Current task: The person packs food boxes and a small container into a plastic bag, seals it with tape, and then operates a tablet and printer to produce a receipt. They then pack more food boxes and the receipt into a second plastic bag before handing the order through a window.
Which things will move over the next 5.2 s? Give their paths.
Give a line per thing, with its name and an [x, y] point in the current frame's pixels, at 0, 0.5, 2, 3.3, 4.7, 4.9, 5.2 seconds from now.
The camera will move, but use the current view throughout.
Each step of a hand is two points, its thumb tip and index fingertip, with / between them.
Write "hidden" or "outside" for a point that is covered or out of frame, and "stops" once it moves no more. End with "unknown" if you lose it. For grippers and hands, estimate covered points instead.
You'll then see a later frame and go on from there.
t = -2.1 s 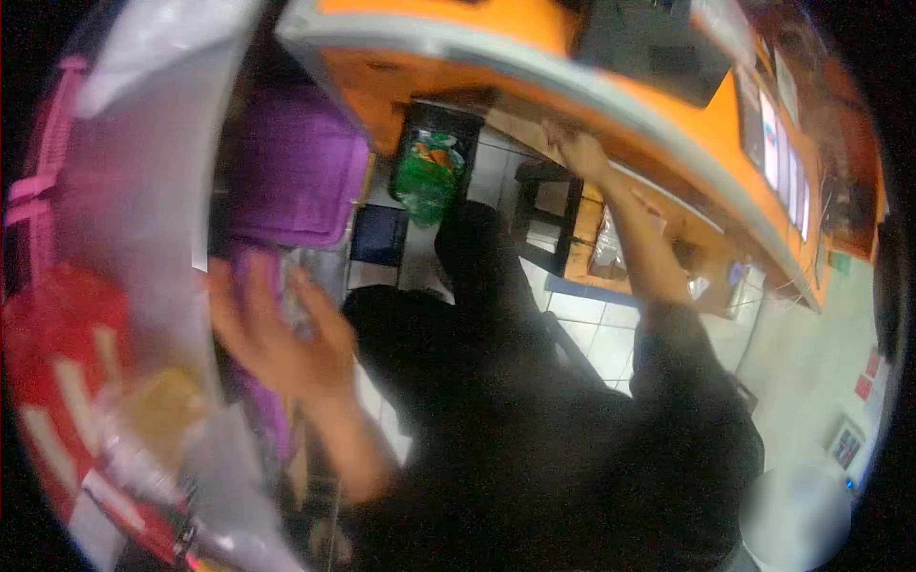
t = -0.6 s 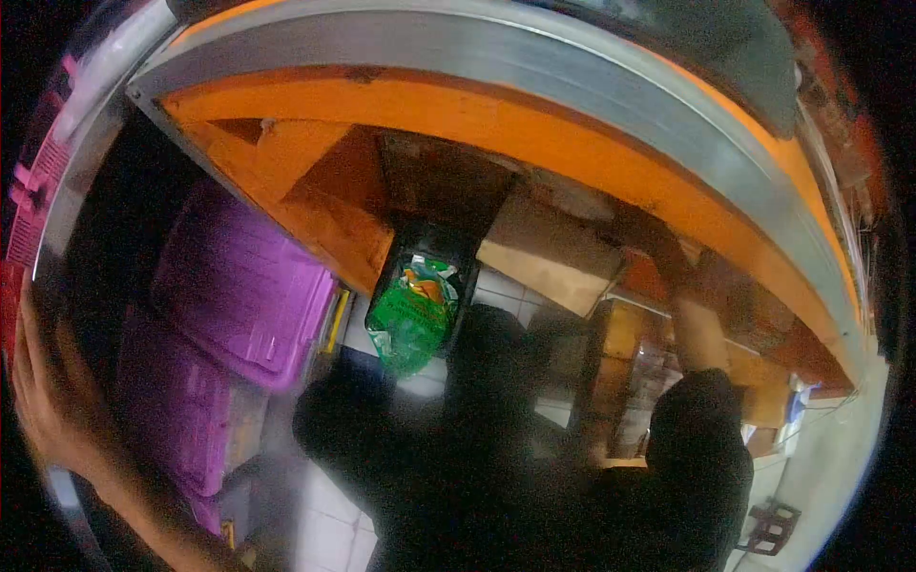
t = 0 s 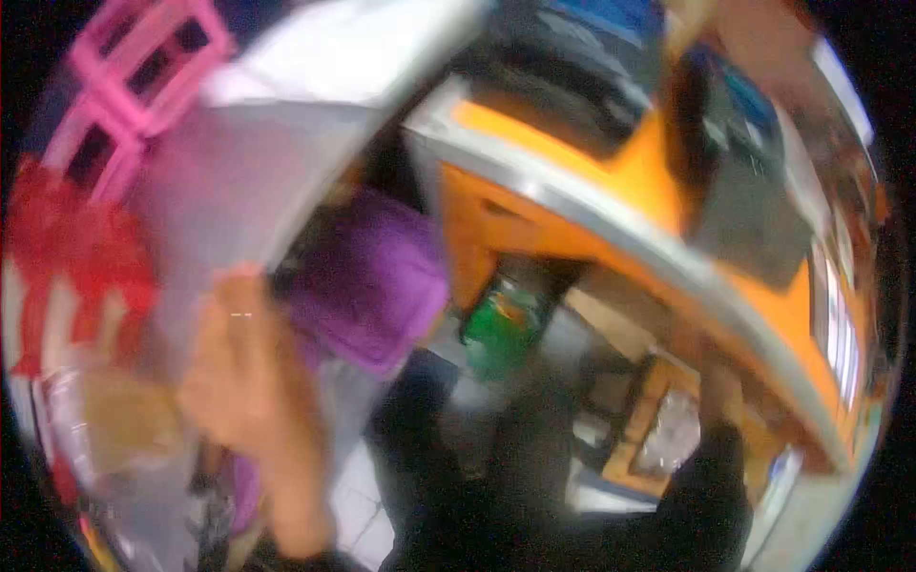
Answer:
left hand: [263, 311]/[247, 262] outside/[450, 545] unknown
right hand: [685, 289]/[688, 279] [709, 485]/[715, 448] unknown

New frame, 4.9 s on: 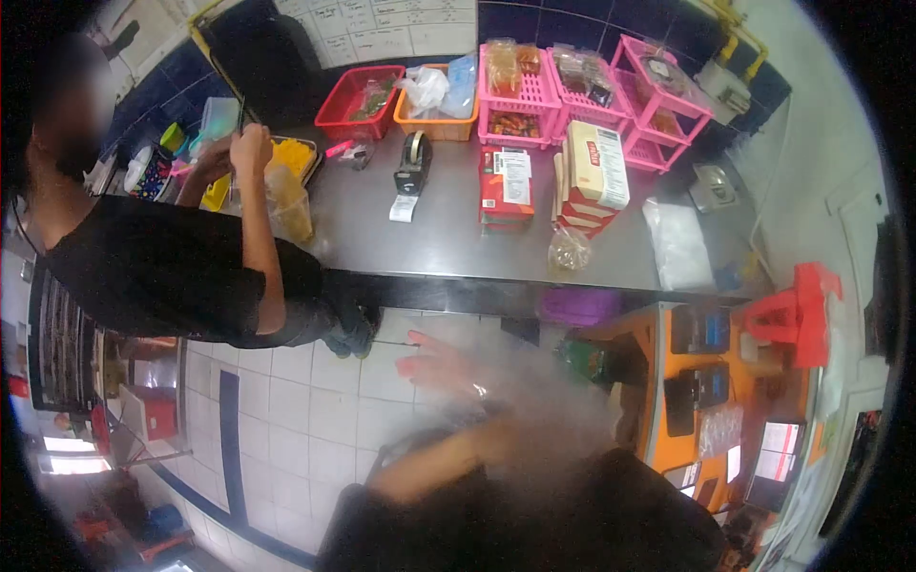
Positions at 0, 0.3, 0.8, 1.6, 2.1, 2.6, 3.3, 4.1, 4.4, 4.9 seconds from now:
large clear plastic bag: [530, 386] [413, 394] [406, 381] [399, 327] [396, 397] [387, 488] [411, 432] [422, 414] [439, 400] [422, 385]
cream and red food box with receipt: [597, 164] [597, 164] [597, 164] [597, 164] [597, 164] [597, 164] [590, 145] [632, 212] stops
cream and red food box: [587, 207] [587, 207] [587, 207] [587, 207] [587, 207] [587, 207] [587, 207] [587, 207] [582, 183] [580, 183]
left hand: [543, 456]/[559, 439] [345, 414]/[352, 395] [432, 375]/[428, 378] [421, 375]/[385, 348] [349, 456]/[341, 457] [381, 563]/[381, 569] [422, 434]/[419, 434] [421, 416]/[421, 425] [426, 398]/[428, 414] [406, 385]/[405, 391]
right hand: [432, 361]/[417, 345] [467, 364]/[457, 365] [436, 369]/[433, 368] [425, 361]/[421, 360] [415, 327]/[417, 319] [348, 453]/[349, 449] [570, 146]/[591, 142] [618, 211]/[636, 194] [589, 159]/[606, 137] [564, 153]/[580, 126]

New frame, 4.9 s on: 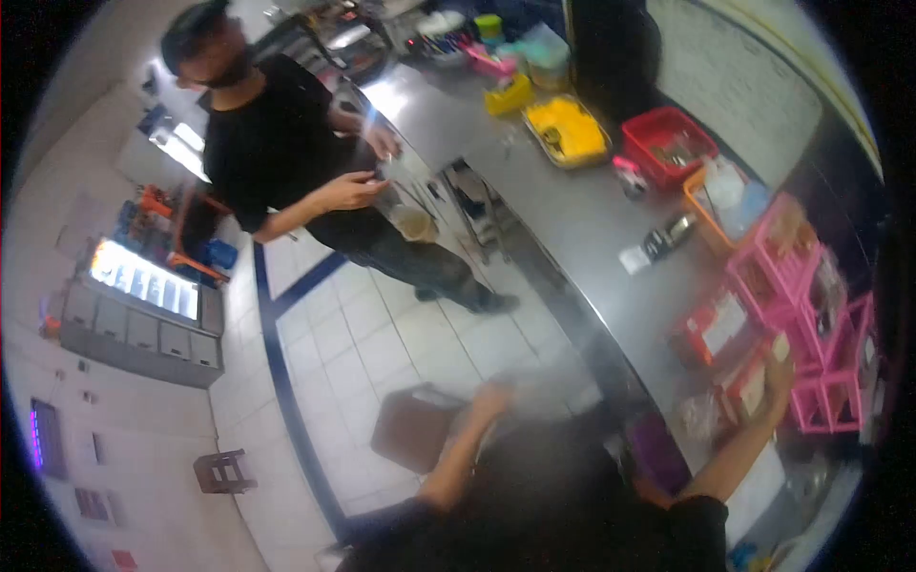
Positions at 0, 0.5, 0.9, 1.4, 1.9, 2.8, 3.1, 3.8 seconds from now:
large clear plastic bag: [518, 389] [526, 341] [505, 322] [534, 337] [559, 380] [629, 296] [628, 284] [624, 281]
cream and red food box: [754, 379] [557, 410] [558, 345] [530, 370] [633, 349] [657, 284] stops
cream and red food box: [741, 383] [741, 383] [741, 383] [741, 383] [741, 383] [761, 356] [754, 370] [650, 292]
left hand: [510, 378]/[502, 378] [524, 370]/[523, 378] [491, 406]/[494, 375] [564, 380]/[572, 377] [453, 450]/[459, 449] [562, 293]/[562, 294] [569, 262]/[567, 258] [579, 325]/[592, 307]
right hand: [767, 346]/[793, 337] [547, 394]/[540, 355] [570, 328]/[612, 316] [534, 380]/[559, 352] [620, 347]/[668, 340] [752, 352]/[762, 354] [756, 357]/[782, 359] [584, 298]/[609, 278]

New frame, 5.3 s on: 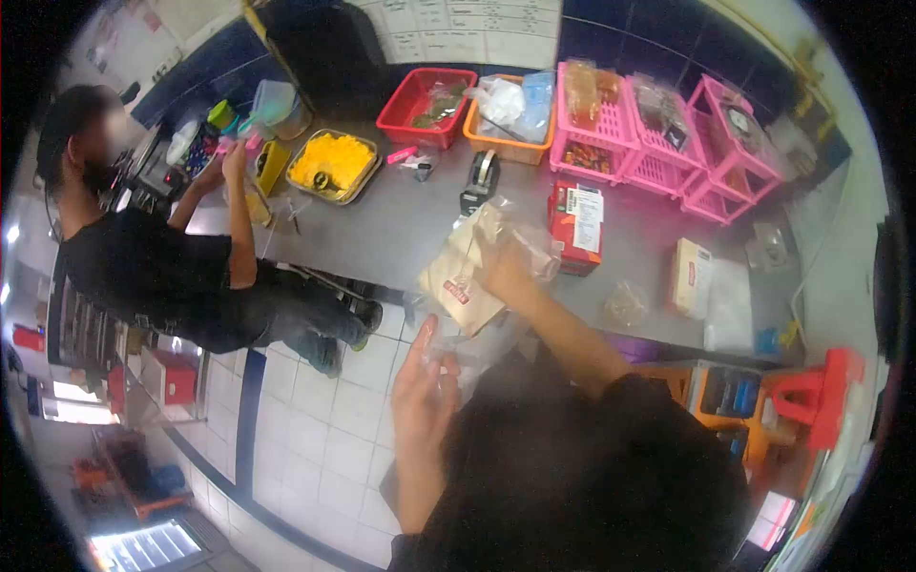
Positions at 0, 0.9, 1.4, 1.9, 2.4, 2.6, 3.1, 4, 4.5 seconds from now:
large clear plastic bag: [479, 286] [456, 272] [466, 280] [483, 251] [488, 222] [479, 210] [465, 201] [409, 272] [417, 251]
cream and red food box with receipt: [691, 279] [656, 272] [444, 275] [465, 256] [469, 241] [466, 223] [453, 212] [402, 273] [412, 258]
cream and red food box: [522, 246] [522, 246] [522, 246] [507, 242] [507, 233] [506, 218] [496, 210] [480, 243] [482, 232]
cream and red food box: [464, 275] [440, 272] hidden hidden hidden hidden hidden hidden hidden
left hand: [435, 357]/[432, 321] [397, 340]/[403, 303] [407, 377]/[398, 319] [367, 319]/[361, 262] [401, 237]/[386, 212] [429, 243]/[410, 223] [402, 233]/[381, 233] [404, 344]/[407, 318] [397, 350]/[406, 328]
right hand: [474, 262]/[484, 231] [654, 276]/[649, 220] [464, 307]/[462, 270] [581, 143]/[577, 113] [526, 106]/[526, 109] [497, 76]/[501, 77] [485, 102]/[488, 97] [515, 316]/[517, 315] [491, 271]/[495, 279]

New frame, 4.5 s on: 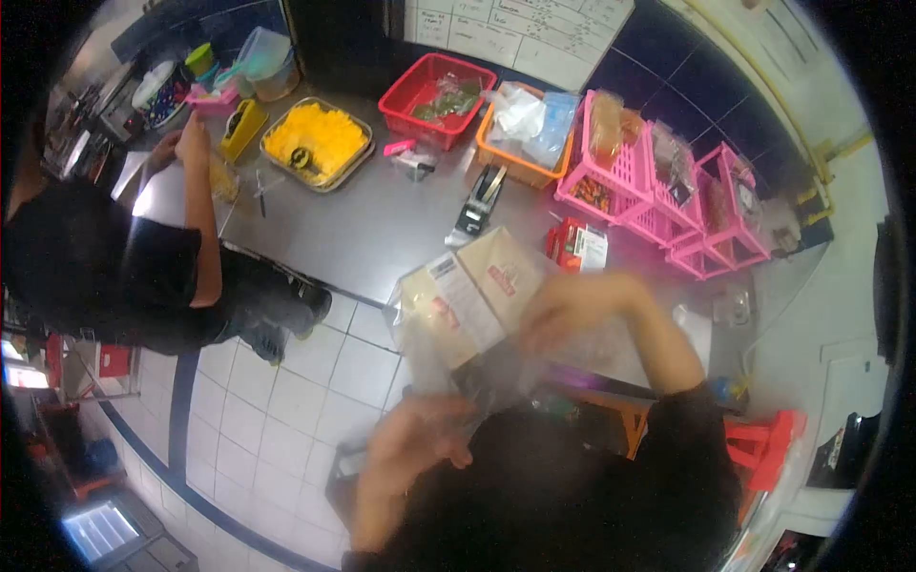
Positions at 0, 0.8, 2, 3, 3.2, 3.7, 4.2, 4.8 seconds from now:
large clear plastic bag: [469, 315] [467, 223] [450, 221] [456, 267] [458, 271] [473, 239] [461, 251] [444, 325]
cream and red food box with receipt: [448, 310] [448, 264] [442, 261] [443, 279] [444, 283] [453, 266] [446, 277] [435, 305]
cream and red food box: [507, 275] [497, 221] [481, 221] [480, 246] [481, 250] [498, 228] [494, 240] [493, 285]
thin translucent plastic sheet: hidden [529, 126] [522, 128] [550, 70] [545, 103] [530, 106] [538, 91] [414, 349]
left hand: [444, 435]/[447, 404] [419, 308]/[410, 289] [379, 308]/[370, 267] [390, 441]/[444, 362] [382, 450]/[411, 365] [390, 422]/[421, 325] [364, 391]/[358, 308] [387, 449]/[392, 368]
right hand: [536, 339]/[532, 343] [534, 84]/[543, 85] [528, 94]/[536, 95] [567, 47]/[571, 42] [563, 61]/[568, 59] [546, 86]/[545, 77] [557, 70]/[548, 52] [446, 382]/[441, 381]

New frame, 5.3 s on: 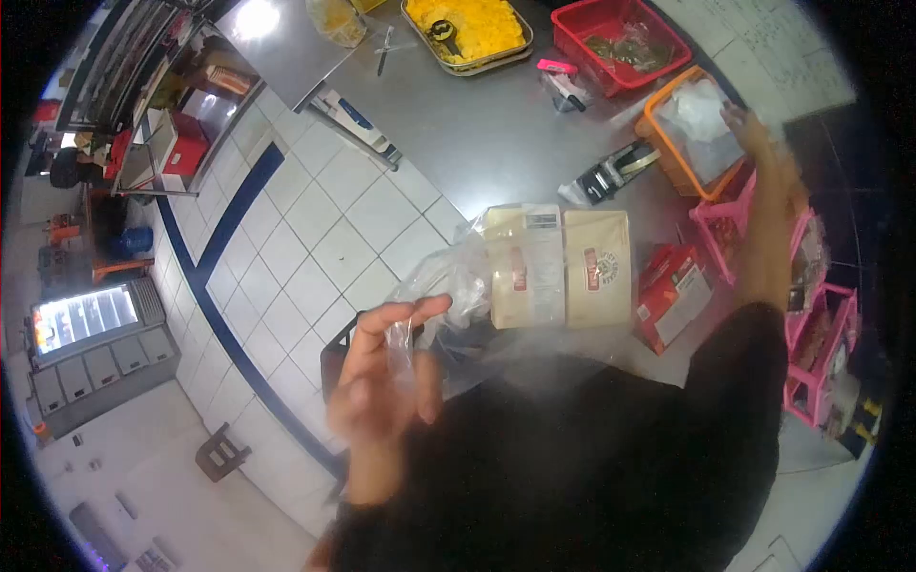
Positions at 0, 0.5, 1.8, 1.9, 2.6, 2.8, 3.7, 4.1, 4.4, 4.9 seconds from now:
large clear plastic bag: [530, 286] [528, 287] [548, 280] [546, 274] [524, 276] stops
cream and red food box with receipt: [524, 266] [527, 272] [549, 246] [551, 244] [550, 260] stops
thin translucent plastic sheet: [455, 279] [457, 304] hidden hidden hidden hidden hidden hidden hidden hidden
bundle of small white plastic bags: [694, 113] [694, 113] [699, 112] [697, 109] [708, 79] [705, 76] [722, 94] [719, 92] [718, 93] [717, 83]
small translucent plastic bag: hidden hidden hidden hidden hidden hidden hidden [695, 88] [691, 94] [545, 50]
left hand: [352, 385]/[403, 296] [358, 402]/[414, 318] [486, 296]/[483, 245] [497, 297]/[488, 245] [497, 108]/[454, 98] [672, 77]/[623, 22] [729, 108]/[683, 10] [732, 86]/outside [701, 66]/outside [448, 21]/[437, 4]
right hand: [729, 93]/[742, 97] [512, 336]/[524, 330] [712, 100]/[721, 98] [709, 99]/[717, 99] [734, 82]/[726, 79] [733, 87]/[720, 66] [700, 92]/[681, 58] [694, 100]/[679, 67] [700, 96]/[682, 66] [741, 94]/[737, 81]

